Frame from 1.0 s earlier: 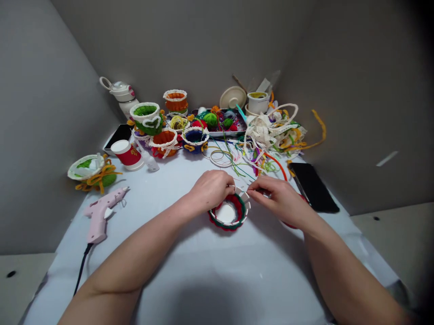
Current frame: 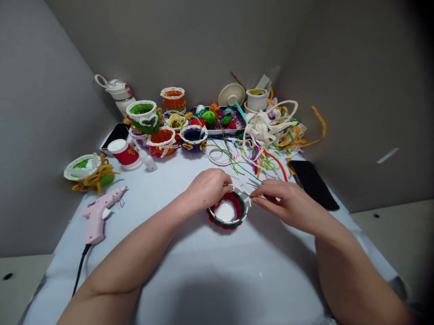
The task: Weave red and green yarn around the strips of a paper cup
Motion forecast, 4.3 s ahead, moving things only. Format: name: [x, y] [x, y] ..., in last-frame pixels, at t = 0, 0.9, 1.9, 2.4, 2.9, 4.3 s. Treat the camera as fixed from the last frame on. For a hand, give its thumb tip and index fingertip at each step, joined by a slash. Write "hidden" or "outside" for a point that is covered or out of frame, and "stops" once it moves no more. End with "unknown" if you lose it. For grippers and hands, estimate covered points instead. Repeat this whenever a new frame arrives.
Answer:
right hand: [254, 199]/[253, 204] [240, 195]/[237, 203] [250, 197]/[249, 201] [239, 197]/[241, 201] [259, 198]/[253, 199] [243, 195]/[247, 203]

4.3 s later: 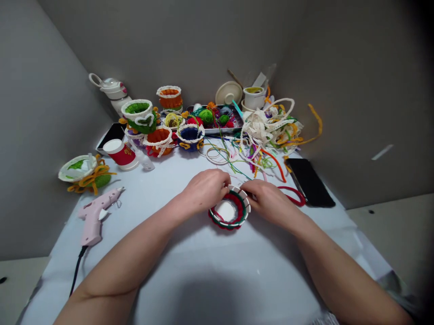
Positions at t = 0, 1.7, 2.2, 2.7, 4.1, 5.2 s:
paper cup woven with red and green yarn: [229, 209] [217, 205] stops
dark green yarn strand: [239, 174] hidden hidden hidden [259, 184] [254, 188]
left hand: [228, 188]/[228, 190] [215, 185]/[215, 188] stops

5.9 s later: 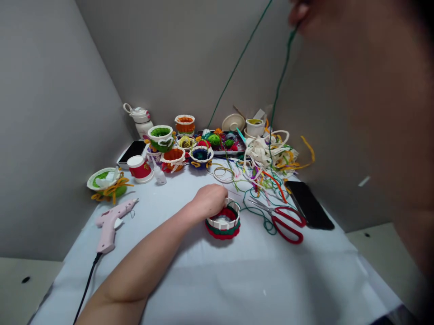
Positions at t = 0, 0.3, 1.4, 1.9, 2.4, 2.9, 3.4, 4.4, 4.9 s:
paper cup woven with red and green yarn: [223, 220] [224, 219] [225, 216] [226, 217] [226, 216] [228, 217] [229, 219] [231, 218] [233, 213]
dark green yarn strand: hidden hidden [268, 193] [268, 189] [268, 219] [270, 225] [269, 224] [268, 220] [270, 226]
left hand: [221, 202]/[221, 204] [223, 199]/[221, 203] [223, 198]/[225, 201] [227, 199]/[226, 202] [227, 199]/[226, 201] [230, 200]/[230, 201] [236, 200]/[232, 204] [236, 200]/[232, 203] [229, 196]/[226, 199]

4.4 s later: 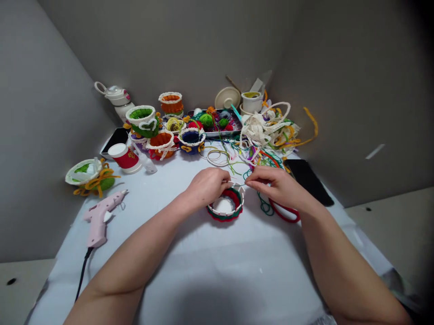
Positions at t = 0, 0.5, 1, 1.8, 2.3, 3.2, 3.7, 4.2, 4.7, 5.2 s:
dark green yarn strand: [265, 203] [267, 208] [267, 210] [268, 208] [266, 207] [268, 171] [268, 171] [268, 171] [268, 208] [264, 167]
left hand: [230, 184]/[226, 187] [223, 180]/[220, 184] [232, 188]/[235, 186] [227, 182]/[225, 185] [226, 182]/[224, 184] [229, 189]/[232, 188] [225, 185]/[227, 187] [227, 185]/[228, 188] [230, 183]/[226, 188] [228, 183]/[224, 189]
right hand: [248, 184]/[248, 189] [242, 186]/[242, 191] [239, 187]/[239, 193] [245, 185]/[245, 189] [248, 189]/[246, 193] [235, 186]/[234, 190] [240, 183]/[237, 188] [243, 184]/[240, 189] [248, 187]/[245, 191] [236, 186]/[237, 191]

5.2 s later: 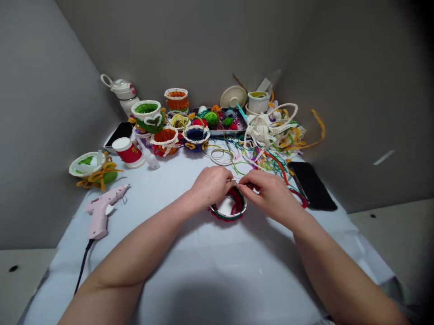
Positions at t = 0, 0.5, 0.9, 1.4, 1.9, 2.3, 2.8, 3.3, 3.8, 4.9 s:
left hand: [231, 182]/[227, 188] [233, 182]/[228, 188] [233, 182]/[228, 187] [227, 185]/[233, 183] [229, 185]/[226, 189] [231, 184]/[227, 188] [231, 184]/[226, 189] [230, 183]/[226, 189] [231, 185]/[226, 190] [235, 188]/[236, 188]
right hand: [240, 185]/[241, 191] [250, 193]/[247, 198] [252, 194]/[253, 201] [241, 186]/[242, 191] [240, 185]/[240, 190] [251, 191]/[249, 194] [243, 193]/[242, 197] [260, 194]/[254, 197] [252, 189]/[251, 194] [237, 186]/[239, 192]

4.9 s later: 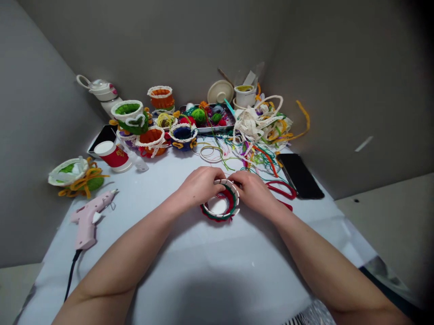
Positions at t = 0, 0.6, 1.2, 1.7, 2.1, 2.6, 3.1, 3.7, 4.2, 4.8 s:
right hand: [226, 183]/[228, 188] [237, 183]/[236, 188] [241, 186]/[238, 190] [234, 184]/[233, 188] [228, 183]/[229, 188] [238, 183]/[236, 187] [234, 187]/[233, 192] [245, 187]/[245, 194] [232, 183]/[234, 190] [230, 184]/[233, 191]

